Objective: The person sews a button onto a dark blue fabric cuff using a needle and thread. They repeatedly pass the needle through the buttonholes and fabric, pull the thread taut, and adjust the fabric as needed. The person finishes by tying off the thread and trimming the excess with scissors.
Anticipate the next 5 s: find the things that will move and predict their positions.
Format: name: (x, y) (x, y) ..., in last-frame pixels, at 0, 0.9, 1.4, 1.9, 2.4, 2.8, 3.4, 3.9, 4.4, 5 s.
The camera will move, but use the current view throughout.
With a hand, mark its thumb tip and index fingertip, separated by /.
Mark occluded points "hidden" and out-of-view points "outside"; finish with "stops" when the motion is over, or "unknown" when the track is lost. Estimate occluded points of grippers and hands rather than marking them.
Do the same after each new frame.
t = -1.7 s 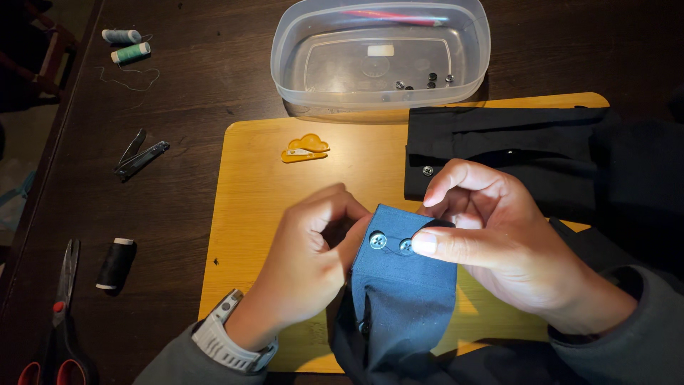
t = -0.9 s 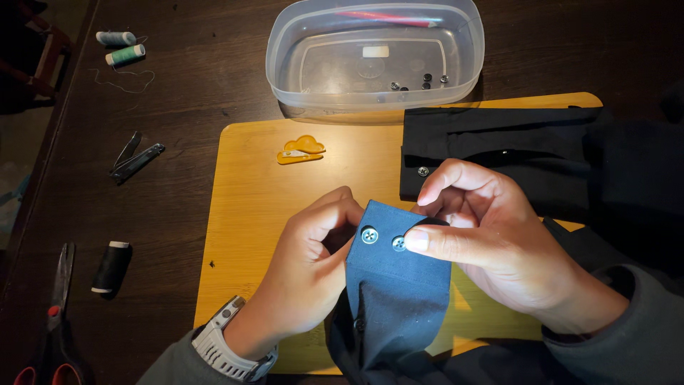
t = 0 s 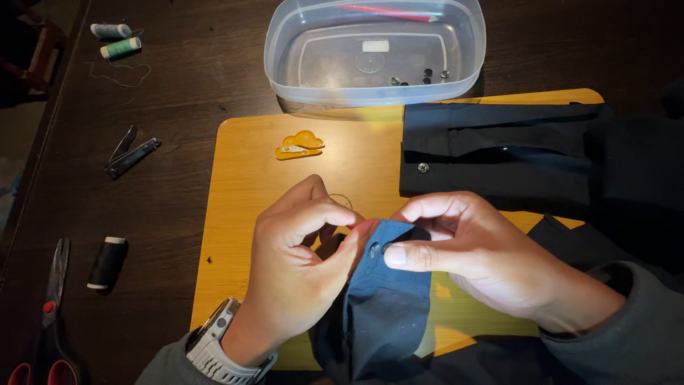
dark blue shirt cuff: (389, 267) (411, 294) (407, 286) (400, 286) (390, 286) (394, 283) (395, 283) (399, 265) (409, 306) (401, 328)
dark four-hole button: hidden hidden hidden (400, 271) (391, 273) (391, 264) (392, 253) (393, 244) hidden hidden
sewing needle with black thread: hidden (301, 183) (282, 179) (308, 207) (339, 239) (335, 230) (329, 218) (324, 207) (369, 265) (367, 303)
left hand: (375, 227)/(361, 227) (303, 180)/(305, 168) (289, 160)/(304, 154) (289, 194)/(311, 214) (327, 228)/(279, 247) (352, 250)/(300, 270) (365, 246)/(361, 229) (336, 215)/(345, 215) (348, 250)/(335, 236) (360, 293)/(329, 289)
right hand: (396, 255)/(380, 241) (431, 279)/(427, 272) (420, 279)/(409, 273) (410, 278)/(396, 267) (402, 278)/(391, 267) (400, 267)/(387, 255) (407, 264)/(392, 251) (408, 246)/(398, 234) (416, 258)/(429, 273) (424, 294)/(451, 306)

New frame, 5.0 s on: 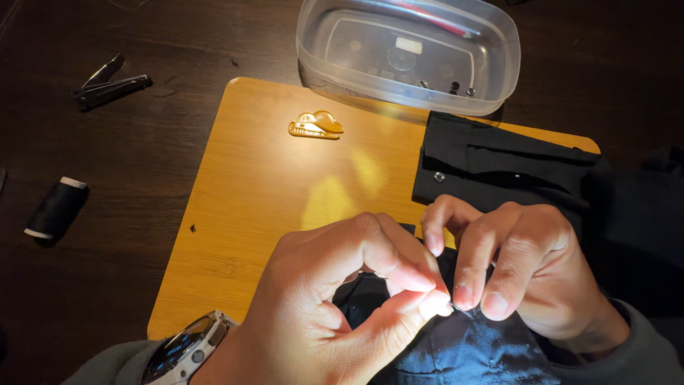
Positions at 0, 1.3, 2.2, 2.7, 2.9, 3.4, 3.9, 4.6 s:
dark blue shirt cuff: (470, 337) (431, 277) (432, 274) stops
left hand: (437, 294)/(413, 285) (404, 256)/(410, 246) (402, 254)/(415, 243) (401, 248)/(416, 240) (400, 250)/(413, 238) (396, 247)/(416, 235) (406, 253)/(421, 241) (388, 251)/(414, 239)
right hand: (481, 304)/(509, 319) (448, 267)/(436, 255) (446, 280)/(450, 256) (446, 270)/(451, 246) (450, 268)/(457, 244) (451, 269)/(458, 245) (445, 273)/(451, 246) (447, 275)/(456, 248)

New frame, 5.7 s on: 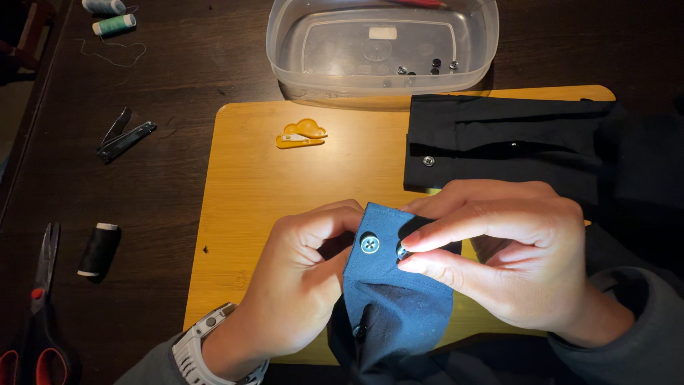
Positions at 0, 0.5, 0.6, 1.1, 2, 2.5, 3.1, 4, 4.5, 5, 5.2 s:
dark blue shirt cuff: (398, 263) (396, 265) (396, 266) (400, 261) (414, 259) (414, 253) (410, 261) (401, 242) (407, 241) stops
dark four-hole button: (403, 251) (401, 252) (402, 253) (403, 246) hidden hidden hidden (394, 228) (399, 233) (402, 228) (405, 225)
sewing needle with black thread: hidden hidden hidden hidden (419, 256) (417, 260) (399, 258) (394, 235) hidden hidden hidden
left hand: (380, 248)/(393, 247) (384, 255)/(404, 239) (383, 252)/(398, 246) (380, 239)/(387, 231) (386, 274)/(405, 248) (390, 255)/(405, 234) (394, 258)/(399, 231) (391, 241)/(386, 235) (385, 254)/(387, 252) (398, 300)/(400, 299) (375, 292)/(342, 303)
right hand: (408, 262)/(410, 239) (405, 269)/(407, 242) (405, 269)/(410, 242) (410, 263)/(410, 237) (414, 244)/(416, 225) (417, 246)/(406, 219) (407, 250)/(401, 236) (403, 241)/(404, 221) (410, 253)/(407, 226) (408, 239)/(412, 220) (411, 242)/(409, 220)

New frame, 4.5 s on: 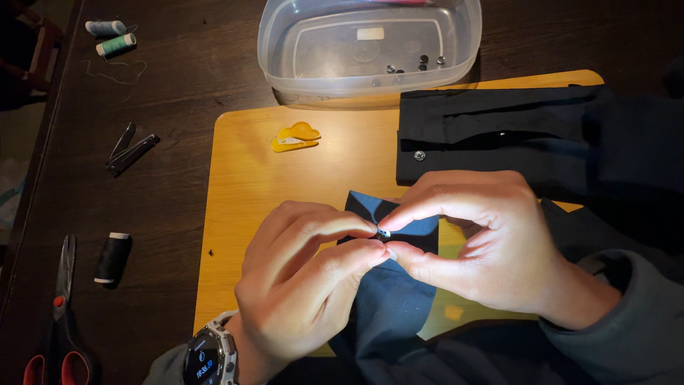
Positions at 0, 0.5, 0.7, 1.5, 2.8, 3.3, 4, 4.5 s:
dark blue shirt cuff: (392, 241) (391, 239) (391, 237) (392, 235) (376, 237) (387, 225) (388, 226) (390, 233)
dark four-hole button: (384, 233) (386, 228) (389, 225) (386, 225) (380, 224) (384, 212) (386, 224) (387, 232)
left hand: (369, 255)/(368, 252) (378, 297)/(375, 296) (349, 290)/(318, 301) (348, 258)/(362, 248) (264, 226)/(283, 191) (178, 201)/(99, 145) (362, 271)/(388, 252) (382, 295)/(398, 269)
right hand: (395, 252)/(390, 227) (394, 239)/(396, 220) (396, 241)/(393, 220) (394, 237)/(391, 217) (393, 241)/(382, 221) (400, 218)/(384, 208) (408, 213)/(393, 201) (406, 220)/(390, 206)

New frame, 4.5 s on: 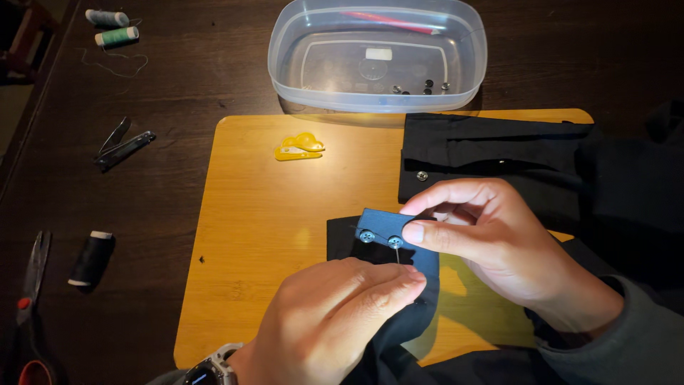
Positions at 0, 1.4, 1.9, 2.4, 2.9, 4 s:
dark blue shirt cuff: (398, 244) (401, 247) (398, 251) (396, 255) (385, 260) (404, 242)
dark four-hole button: (395, 243) (397, 245) hidden hidden hidden (406, 233)
left hand: (398, 306)/(418, 280) (392, 295)/(396, 285) (394, 297)/(394, 283) (399, 282)/(365, 233) (396, 272)/(358, 216) outside
right hand: (415, 232)/(400, 217) (413, 248)/(401, 221) (408, 255)/(397, 228) (412, 244)/(410, 218) (408, 253)/(409, 216) (424, 230)/(431, 197)

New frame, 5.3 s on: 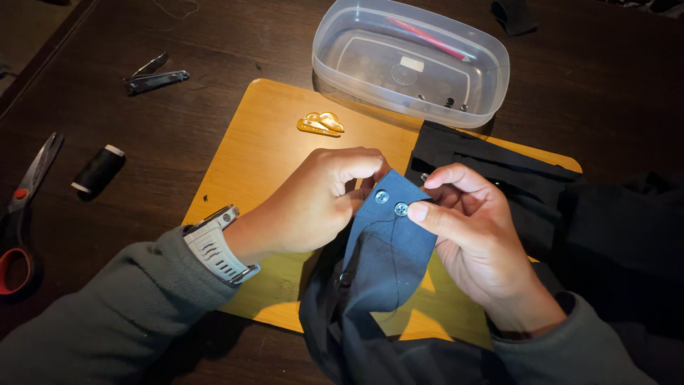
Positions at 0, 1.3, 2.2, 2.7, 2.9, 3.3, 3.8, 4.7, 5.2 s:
dark blue shirt cuff: (395, 219) (402, 221) (398, 245) (398, 245) (402, 240) (407, 230) (402, 231) (396, 230) (412, 238)
dark four-hole button: (401, 210) (406, 210) (401, 239) (398, 239) (405, 234) (409, 222) (403, 223) (398, 223) (419, 233)
left hand: (376, 209)/(383, 197) (313, 163)/(339, 127) (369, 189)/(369, 189) (348, 154)/(349, 163) (342, 151)/(308, 159) (370, 176)/(379, 153) (376, 205)/(375, 203) (377, 180)/(373, 177) (323, 121)/(319, 117)
right hand: (419, 212)/(425, 184) (424, 212)/(426, 173) (414, 239)/(418, 212) (410, 242)/(419, 217) (417, 234)/(422, 212) (425, 221)/(426, 196) (417, 225)/(421, 196) (418, 226)/(422, 204) (437, 231)/(430, 187)

